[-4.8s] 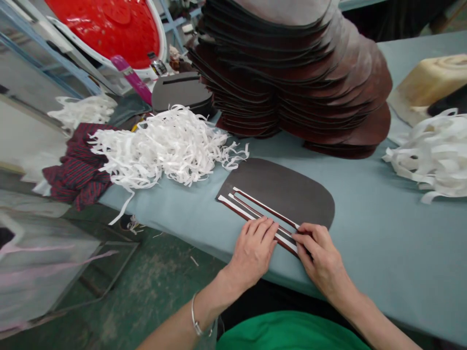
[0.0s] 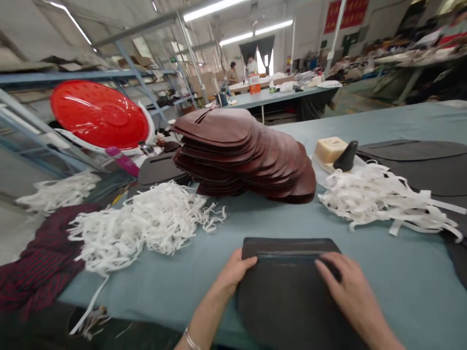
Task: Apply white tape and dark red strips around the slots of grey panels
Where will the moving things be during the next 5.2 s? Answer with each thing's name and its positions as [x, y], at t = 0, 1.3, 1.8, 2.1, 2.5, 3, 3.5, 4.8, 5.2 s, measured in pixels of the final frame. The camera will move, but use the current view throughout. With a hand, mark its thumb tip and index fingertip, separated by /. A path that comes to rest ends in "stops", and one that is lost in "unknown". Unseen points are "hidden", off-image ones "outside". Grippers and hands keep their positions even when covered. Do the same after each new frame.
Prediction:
slotted grey panel with dark red reverse: [296, 292] [290, 314] [291, 301] [280, 292] [287, 308] stops
wide white tape strip: hidden hidden hidden hidden hidden [339, 195] [300, 202] [279, 272] [278, 290]
left hand: [260, 258]/[261, 250] [243, 262]/[247, 268] [244, 265]/[244, 257] [246, 252]/[246, 248] [272, 222]/[269, 217] [343, 197]/[336, 201] [289, 210]/[287, 213] [272, 265]/[272, 270] [247, 283]/[248, 286]
right hand: [317, 266]/[319, 260] [362, 298]/[349, 291] [317, 267]/[318, 260] [319, 260]/[319, 251] [364, 237]/[366, 236] [345, 203]/[339, 187] [348, 203]/[344, 194] [295, 265]/[293, 274] [313, 288]/[308, 292]

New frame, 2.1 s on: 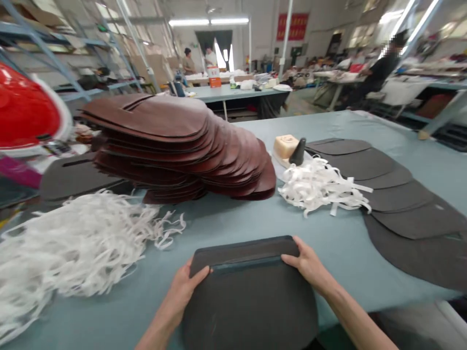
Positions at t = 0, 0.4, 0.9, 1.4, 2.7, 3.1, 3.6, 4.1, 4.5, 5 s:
slotted grey panel with dark red reverse: [250, 297] [256, 312] stops
wide white tape strip: hidden hidden [295, 189] [263, 200] [247, 276] [248, 295] [251, 259] stops
left hand: [210, 264]/[211, 258] [237, 225]/[234, 219] [298, 190]/[294, 195] [252, 209]/[251, 212] [239, 272]/[239, 277] [212, 300]/[215, 302] [209, 257]/[209, 261] [208, 256]/[208, 260] [211, 255]/[212, 254] [228, 277]/[229, 256]
right hand: [283, 254]/[283, 244] [316, 224]/[317, 222] [301, 195]/[295, 181] [302, 195]/[300, 187] [261, 265]/[261, 274] [279, 284]/[275, 288] [287, 263]/[291, 267] [288, 259]/[292, 265] [290, 257]/[293, 265] [293, 259]/[293, 257]

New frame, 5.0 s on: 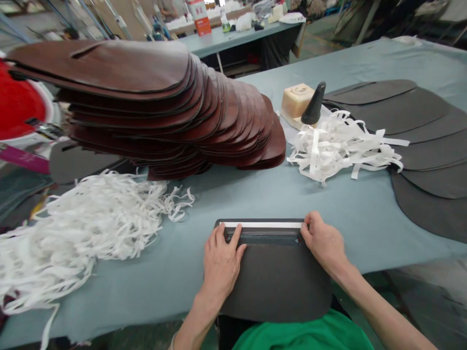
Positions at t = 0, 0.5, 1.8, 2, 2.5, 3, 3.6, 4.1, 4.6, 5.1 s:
slotted grey panel with dark red reverse: [270, 270] [255, 271] [257, 278] [259, 279] [257, 274] [259, 274] [253, 260] stops
wide white tape strip: [263, 225] [253, 221] [253, 225] [256, 227] [248, 224] [252, 224] [246, 218] stops
narrow white tape strip: hidden hidden hidden hidden hidden hidden [174, 196] [245, 204] [259, 234] [249, 239]
left hand: [240, 244]/[240, 225] [228, 233]/[225, 217] [222, 229]/[226, 214] [223, 230]/[227, 215] [228, 230]/[234, 219] [225, 230]/[231, 218] [183, 210]/[175, 197] [175, 208]/[176, 197] [248, 236]/[251, 243] [217, 243]/[219, 247]
right hand: [306, 225]/[305, 224] [261, 220]/[269, 218] [288, 236]/[278, 228] [301, 236]/[295, 233] [256, 232]/[250, 226] [293, 236]/[291, 227] [190, 196]/[179, 193] [255, 197]/[259, 202] [268, 228]/[270, 233] [278, 236]/[280, 237]

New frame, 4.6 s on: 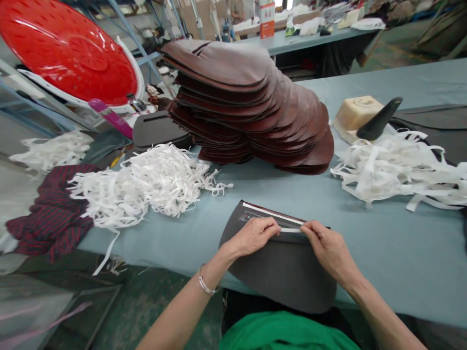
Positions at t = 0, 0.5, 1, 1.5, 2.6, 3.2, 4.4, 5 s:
slotted grey panel with dark red reverse: [281, 257] [281, 257] [281, 257] [281, 257] [281, 257] [281, 257] [277, 248] [271, 247]
narrow white tape strip: [290, 230] [274, 232] [268, 227] [271, 226] [279, 225] [269, 224] [274, 226] [267, 224]
left hand: [281, 229]/[281, 236] [248, 227]/[247, 231] [238, 220]/[239, 224] [238, 220]/[239, 223] [260, 243]/[260, 223] [277, 248]/[275, 226] [241, 220]/[241, 210] [244, 220]/[254, 208]
right hand: [301, 228]/[300, 234] [307, 240]/[307, 242] [306, 237]/[310, 239] [308, 235]/[312, 240] [314, 236]/[316, 242] [297, 240]/[292, 238] [255, 212]/[252, 210] [297, 246]/[288, 236]

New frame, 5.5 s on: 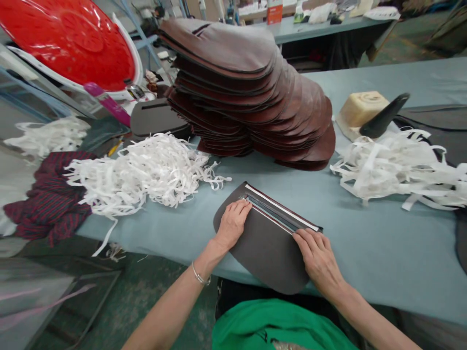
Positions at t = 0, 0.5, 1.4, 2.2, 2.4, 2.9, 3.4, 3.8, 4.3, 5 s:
slotted grey panel with dark red reverse: [269, 238] [269, 241] [266, 247] [269, 222] stops
narrow white tape strip: [272, 219] [268, 217] [270, 228] stops
narrow white tape strip: hidden hidden hidden [227, 189] [223, 194] [266, 203] [269, 237] [276, 252] [275, 236] [262, 239]
left hand: [246, 215]/[255, 207] [261, 225]/[263, 211] [267, 244]/[264, 214] [220, 192]/[225, 189] [218, 194]/[223, 190] [212, 186]/[215, 176] [284, 239]/[283, 228] [281, 247]/[278, 256] [239, 225]/[243, 234] [235, 235]/[238, 238]
right hand: [303, 248]/[293, 236] [280, 227]/[272, 219] [292, 263]/[285, 263] [233, 194]/[234, 187] [229, 193]/[232, 199] [281, 212]/[284, 219] [283, 220]/[288, 226] [289, 241]/[286, 235] [305, 241]/[303, 243] [287, 242]/[289, 247]

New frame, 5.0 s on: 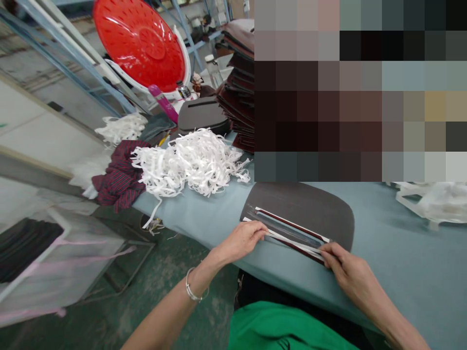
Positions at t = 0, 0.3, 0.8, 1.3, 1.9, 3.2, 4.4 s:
narrow white tape strip: [293, 242] [288, 232] [288, 232] [289, 230] [290, 232] [276, 220] [293, 233]
left hand: [266, 232]/[268, 236] [253, 218]/[254, 220] [252, 215]/[253, 218] [253, 216]/[255, 215] [268, 241]/[272, 223] [263, 220]/[262, 212] [263, 221]/[269, 211]
right hand: [323, 252]/[323, 257] [321, 248]/[324, 253] [324, 251]/[327, 255] [328, 249]/[327, 255] [330, 250]/[330, 255] [296, 227]/[298, 228] [331, 267]/[321, 258]

